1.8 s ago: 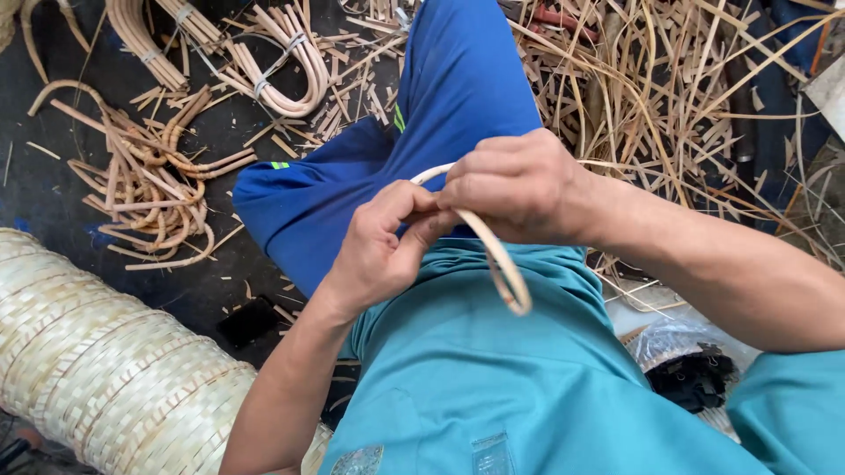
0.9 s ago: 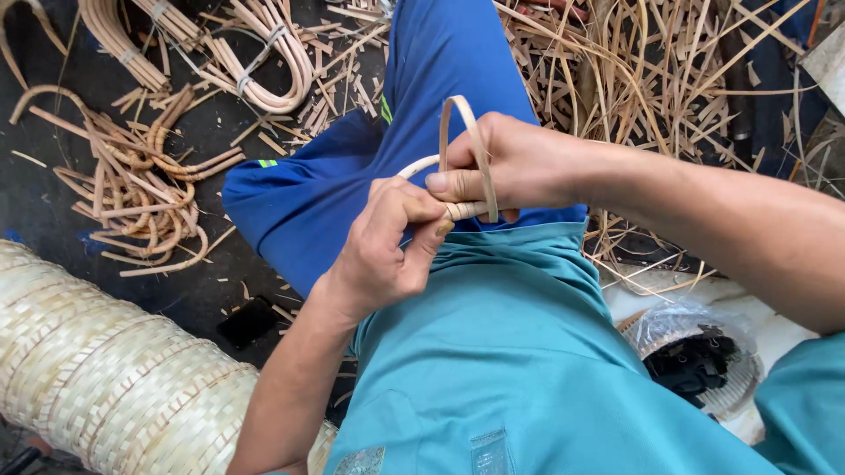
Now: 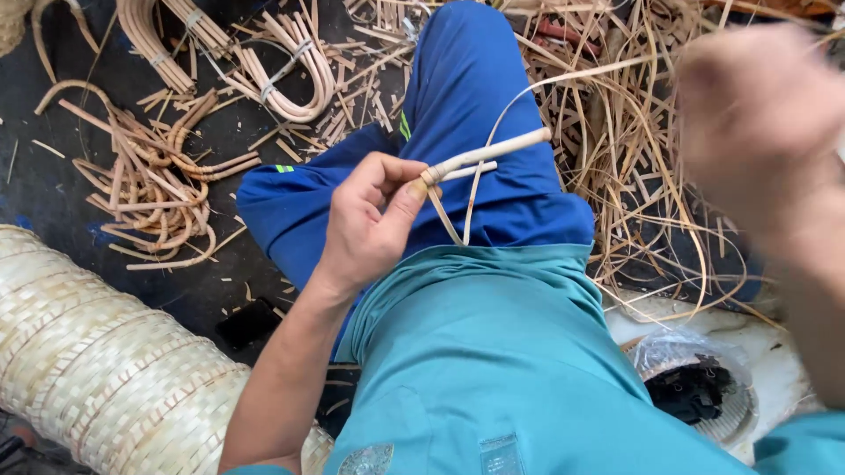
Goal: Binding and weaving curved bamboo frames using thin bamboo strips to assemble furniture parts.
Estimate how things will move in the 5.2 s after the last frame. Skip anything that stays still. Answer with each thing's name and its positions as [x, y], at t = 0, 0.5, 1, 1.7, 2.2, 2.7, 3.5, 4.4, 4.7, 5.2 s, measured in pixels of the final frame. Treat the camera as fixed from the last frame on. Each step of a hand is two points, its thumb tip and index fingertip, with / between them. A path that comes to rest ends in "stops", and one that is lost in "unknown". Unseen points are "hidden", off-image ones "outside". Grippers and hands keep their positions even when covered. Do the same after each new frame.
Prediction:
U-shaped bamboo frame: [436, 173] [445, 209] [434, 174] [446, 191] [452, 198] [440, 158] [441, 189] [434, 168] [419, 144] [429, 163]
thin bamboo binding strip: [508, 106] [483, 296] [506, 301] [516, 260] [514, 142] [494, 117] [473, 159] [556, 99] [478, 117] [496, 275]
left hand: [422, 185]/[425, 175] [455, 213]/[456, 213] [425, 179]/[423, 171] [450, 211]/[435, 206] [449, 204]/[451, 186] [428, 173]/[433, 160] [439, 201]/[428, 185] [420, 178]/[423, 161] [407, 159]/[414, 143] [426, 178]/[430, 167]
right hand: [656, 93]/[658, 100] [468, 225]/[453, 213] [441, 217]/[441, 206] [440, 177]/[450, 172] [430, 175]/[443, 190] [628, 68]/[618, 68] [429, 154]/[442, 158] [462, 127]/[464, 107] [629, 26]/[623, 33] [424, 190]/[422, 182]

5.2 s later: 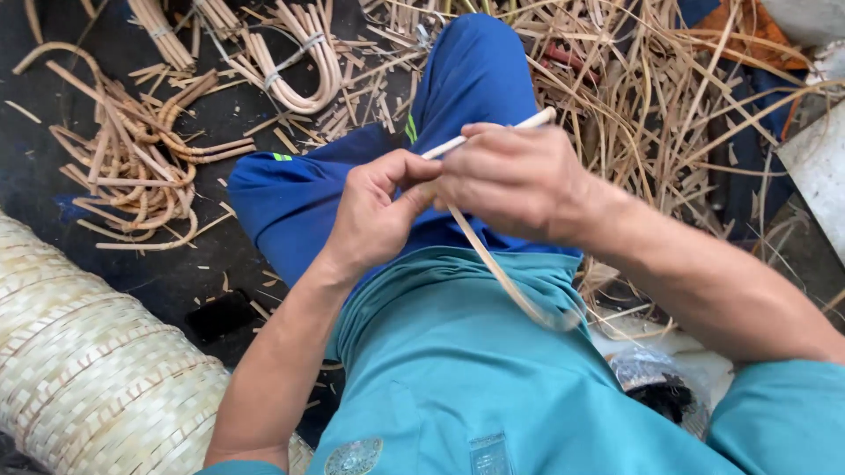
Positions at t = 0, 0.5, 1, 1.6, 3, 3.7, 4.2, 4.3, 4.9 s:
U-shaped bamboo frame: [442, 165] [460, 182] [444, 140] [444, 162] [447, 152] [477, 169] [462, 131] [465, 136] [462, 167]
thin bamboo binding strip: [504, 280] [512, 183] [489, 123] [491, 279] [483, 275] [545, 117] [490, 226] [478, 233] [500, 224]
left hand: [438, 180]/[443, 170] [449, 187]/[443, 169] [431, 155]/[436, 142] [454, 187]/[453, 175] [439, 160]/[447, 146] [462, 176]/[464, 155] [446, 148]/[453, 135] [450, 150]/[458, 135] [476, 183]/[477, 170]
right hand: [441, 191]/[441, 182] [435, 148]/[443, 144] [709, 38]/[706, 35] [457, 175]/[454, 163] [455, 193]/[453, 186] [450, 140]/[465, 154] [613, 76]/[612, 68] [506, 153]/[493, 144] [474, 156]/[472, 154]

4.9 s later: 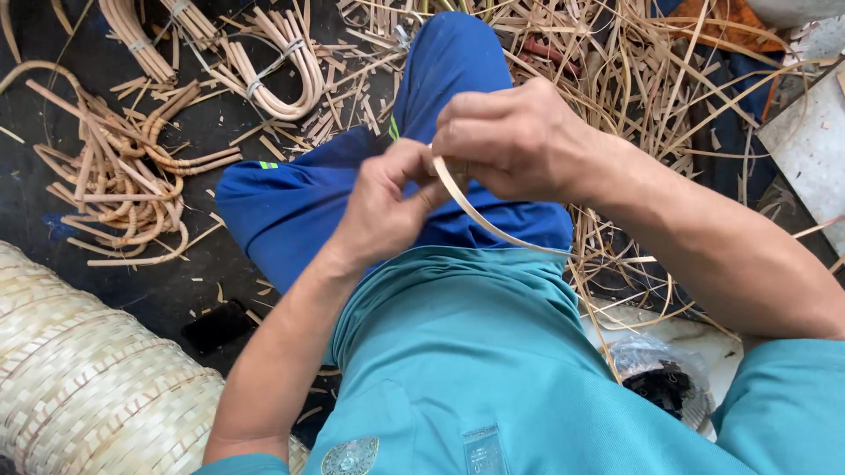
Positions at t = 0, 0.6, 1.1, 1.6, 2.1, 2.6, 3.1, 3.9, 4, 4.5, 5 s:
U-shaped bamboo frame: [442, 166] [460, 167] [452, 135] [464, 174] [473, 173] [455, 156] [449, 171] [462, 178] [472, 175] [458, 128] [467, 174]
thin bamboo binding strip: [482, 220] [525, 148] [449, 165] [525, 203] [564, 150] [531, 220] [516, 275] [539, 179] [547, 171] [525, 154] [540, 223]
left hand: [457, 182]/[456, 169] [450, 176]/[453, 160] [435, 149]/[442, 135] [461, 185]/[451, 168] [461, 178]/[462, 161] [444, 156]/[450, 143] [453, 174]/[455, 168] [451, 186]/[445, 162] [456, 183]/[456, 167] [440, 145]/[443, 136] [468, 185]/[461, 174]
right hand: [453, 154]/[450, 153] [453, 120]/[467, 119] [467, 174]/[462, 168] [458, 155]/[467, 146] [449, 134]/[470, 152] [450, 149]/[466, 147] [456, 179]/[463, 171] [444, 150]/[469, 159] [444, 148]/[468, 154] [633, 37]/[637, 47] [464, 157]/[469, 145]

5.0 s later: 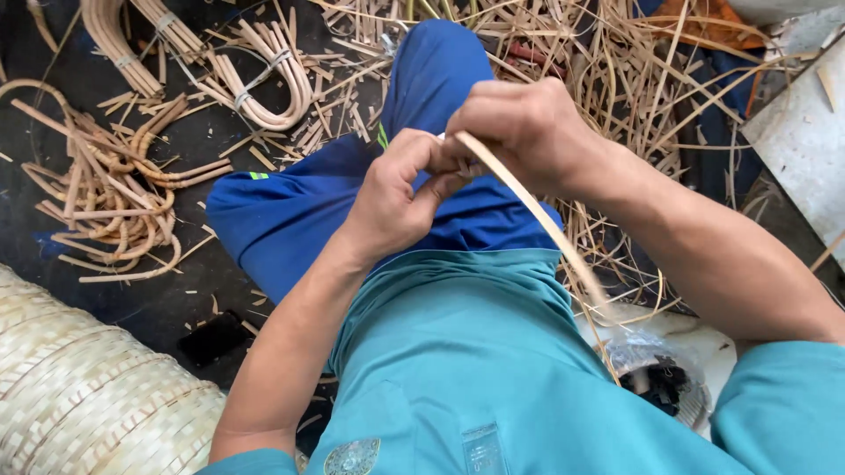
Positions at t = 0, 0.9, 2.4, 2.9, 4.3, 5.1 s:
U-shaped bamboo frame: [459, 166] [470, 148] [468, 182] [487, 238] [469, 221] [416, 194]
thin bamboo binding strip: [535, 211] [691, 73] [619, 165] [623, 187] [484, 189] [508, 162]
left hand: [461, 177]/[453, 166] [455, 156]/[459, 139] [455, 192]/[447, 181] [466, 241]/[474, 219] [462, 229]/[462, 221] [392, 205]/[397, 192]
right hand: [455, 149]/[461, 136] [475, 85]/[480, 98] [465, 154]/[469, 153] [461, 203]/[468, 219] [449, 191]/[459, 183] [519, 173]/[485, 120]

